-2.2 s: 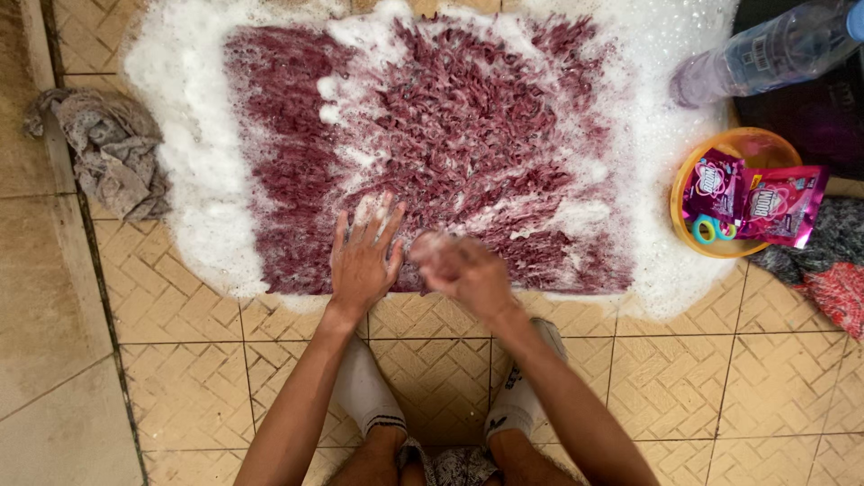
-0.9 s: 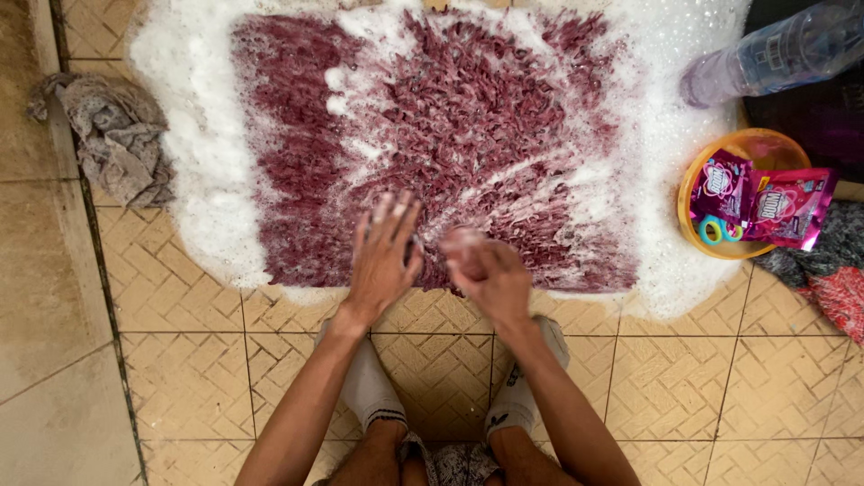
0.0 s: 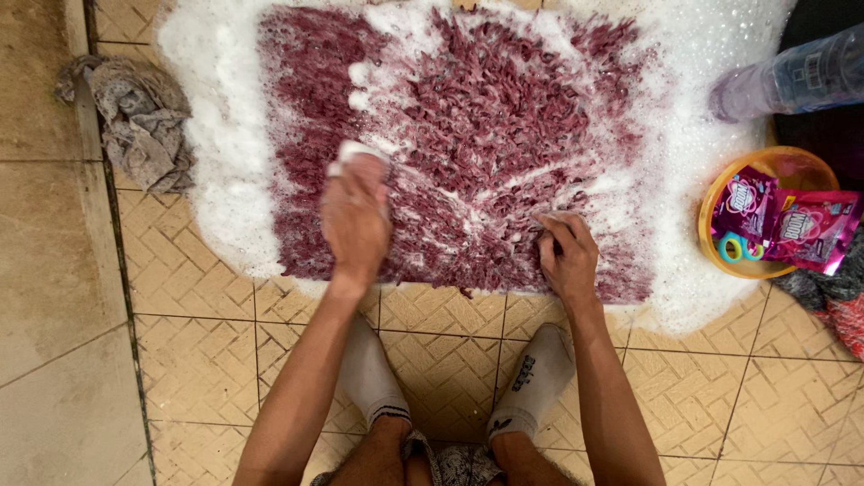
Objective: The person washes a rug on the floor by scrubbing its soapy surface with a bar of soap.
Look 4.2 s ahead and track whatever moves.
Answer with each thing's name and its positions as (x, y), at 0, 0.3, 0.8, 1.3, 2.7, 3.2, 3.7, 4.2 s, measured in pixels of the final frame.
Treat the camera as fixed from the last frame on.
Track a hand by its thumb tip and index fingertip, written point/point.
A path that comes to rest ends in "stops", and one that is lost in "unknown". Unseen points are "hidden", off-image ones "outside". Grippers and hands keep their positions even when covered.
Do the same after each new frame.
pink bar of soap: (362, 170) (465, 243) (327, 208) (399, 229) (443, 265) (334, 231) (274, 227) (405, 210)
left hand: (383, 181)/(350, 162) (472, 246)/(463, 227) (348, 210)/(336, 198) (393, 227)/(392, 212) (433, 275)/(430, 258) (348, 229)/(346, 209) (289, 233)/(251, 208) (398, 228)/(397, 204)
right hand: (551, 231)/(538, 216) (547, 233)/(538, 214) (545, 234)/(537, 216) (542, 237)/(537, 219) (548, 233)/(540, 219) (552, 231)/(545, 219) (551, 235)/(544, 220) (478, 200)/(466, 170)

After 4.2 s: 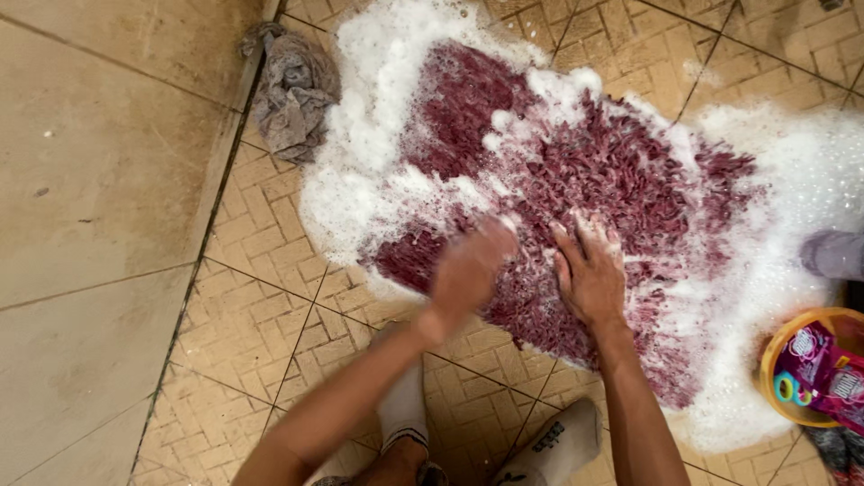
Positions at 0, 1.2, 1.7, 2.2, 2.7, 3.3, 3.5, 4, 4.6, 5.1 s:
pink bar of soap: (494, 240) (523, 240) (476, 116) (523, 171) (572, 214) (576, 190) (573, 167) (571, 165) (569, 155) (469, 57)
left hand: (481, 254)/(489, 233) (513, 237)/(524, 220) (487, 126)/(467, 102) (524, 167)/(528, 169) (573, 227)/(573, 196) (560, 180)/(567, 173) (552, 157)/(567, 161) (567, 176)/(567, 142) (574, 148)/(579, 145) (469, 70)/(472, 41)
right hand: (554, 256)/(553, 226) (558, 248)/(571, 218) (561, 248)/(562, 230) (575, 205)/(579, 171) (586, 199)/(595, 172) (596, 198)/(606, 169) (594, 202)/(607, 174) (587, 207)/(594, 177) (588, 209)/(594, 180) (591, 203)/(602, 166)

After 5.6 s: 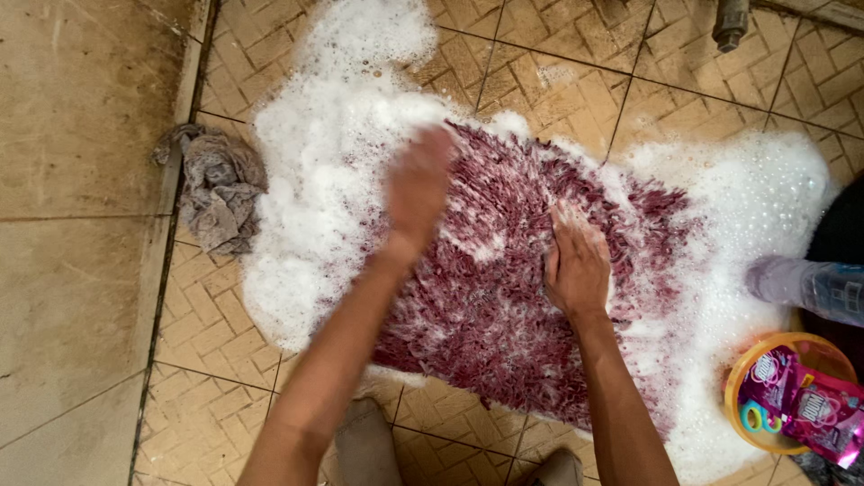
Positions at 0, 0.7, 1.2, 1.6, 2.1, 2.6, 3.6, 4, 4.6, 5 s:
pink bar of soap: (431, 150) (419, 181) (500, 295) (391, 192) (371, 212) (452, 304) (348, 281) (401, 328) (422, 343) (383, 313)
left hand: (412, 152)/(429, 121) (392, 189)/(409, 160) (498, 298)/(494, 282) (393, 193)/(381, 167) (359, 223)/(363, 193) (446, 301)/(453, 292) (355, 281)/(344, 266) (390, 324)/(403, 313) (419, 360)/(428, 332) (374, 314)/(380, 311)
right hand: (552, 242)/(555, 206) (554, 242)/(559, 205) (552, 236)/(556, 199) (557, 235)/(560, 198) (557, 236)/(561, 199) (494, 301)/(497, 265) (501, 309)/(506, 273) (491, 328)/(496, 292) stops

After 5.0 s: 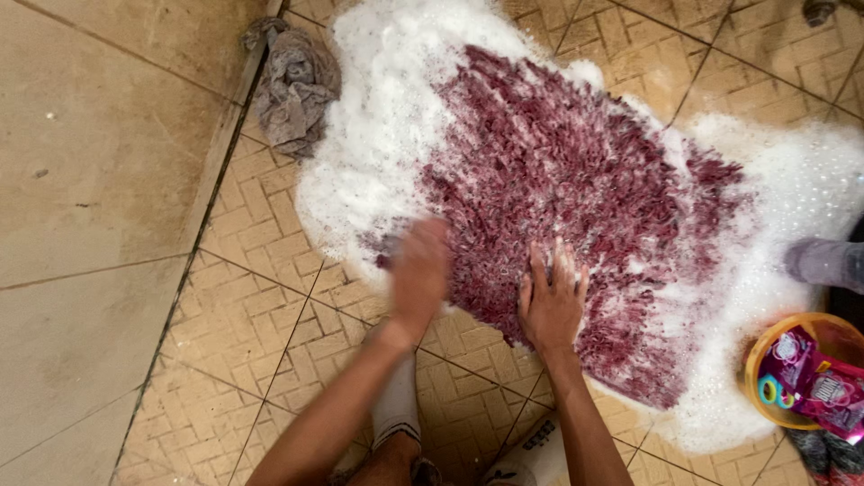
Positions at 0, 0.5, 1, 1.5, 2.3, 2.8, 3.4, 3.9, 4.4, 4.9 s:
pink bar of soap: (428, 239) (377, 186) (451, 237) (506, 283) (492, 277) (456, 230) (503, 267) (672, 280) (673, 304) (580, 300)
left hand: (420, 237)/(425, 237) (387, 188)/(359, 166) (433, 228)/(444, 213) (493, 281)/(498, 274) (474, 286)/(501, 276) (451, 234)/(459, 217) (501, 284)/(513, 226) (510, 275)/(514, 225) (511, 276)/(523, 237) (513, 275)/(526, 236)
right hand: (526, 276)/(535, 243) (528, 276)/(535, 242) (527, 276)/(535, 243) (527, 276)/(535, 243) (529, 275)/(534, 242) (532, 273)/(544, 239) (498, 293)/(515, 258) (653, 289)/(699, 271) (661, 302)/(701, 293) (569, 294)/(574, 291)

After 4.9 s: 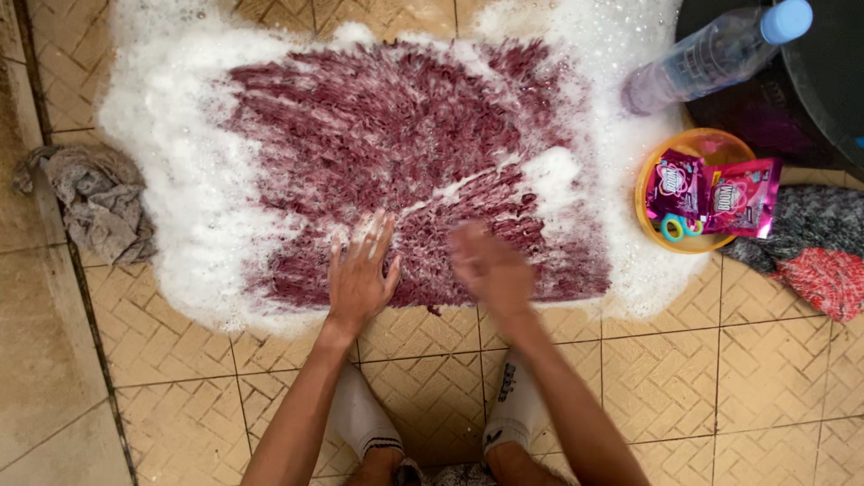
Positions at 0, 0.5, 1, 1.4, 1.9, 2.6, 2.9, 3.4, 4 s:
pink bar of soap: (471, 246) (433, 273) (546, 257) (567, 253) (427, 263) (431, 227) (575, 162) (511, 160) (463, 184)
left hand: (402, 259)/(390, 219) (393, 263)/(382, 213) (390, 260)/(382, 212) (387, 261)/(379, 212) (395, 261)/(385, 215) (391, 212)/(390, 179) (400, 221)/(395, 184) (390, 216)/(391, 178) (394, 221)/(391, 178)
right hand: (458, 247)/(463, 240) (423, 283)/(432, 252) (531, 257)/(550, 236) (556, 254)/(572, 242) (418, 267)/(425, 242) (424, 236)/(431, 214) (556, 161)/(581, 143) (504, 160)/(515, 172) (458, 199)/(460, 197)

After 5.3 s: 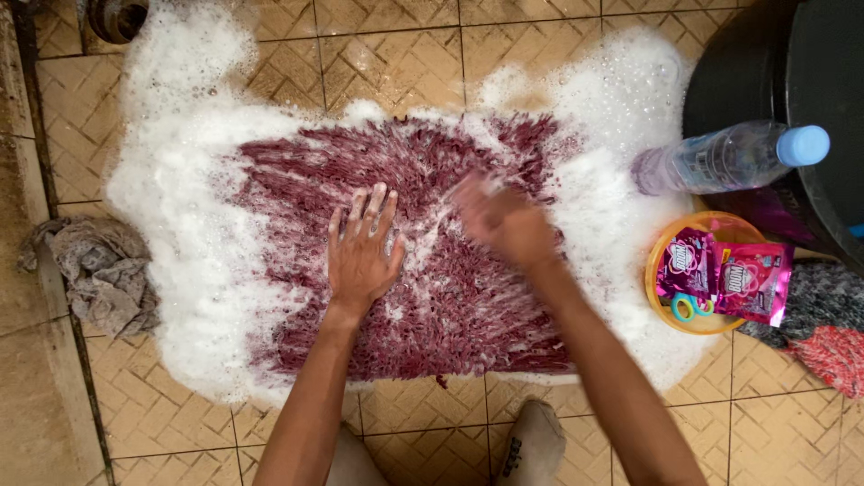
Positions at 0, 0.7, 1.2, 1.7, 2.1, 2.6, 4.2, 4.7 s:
pink bar of soap: (473, 198) (474, 182) (411, 221) (478, 178) (518, 141) (402, 309) (332, 195) (300, 316)
left hand: (402, 236)/(390, 195) (402, 235)/(387, 195) (407, 241)/(388, 200) (401, 239)/(386, 196) (394, 237)/(389, 198) (407, 323)/(380, 288) (335, 369)/(320, 354) (300, 377)/(292, 377)
right hand: (466, 210)/(471, 201) (470, 179)/(484, 197) (416, 218)/(428, 227) (476, 187)/(487, 188) (511, 146)/(523, 122) (403, 313)/(403, 294) (341, 210)/(355, 189) (299, 318)/(323, 302)

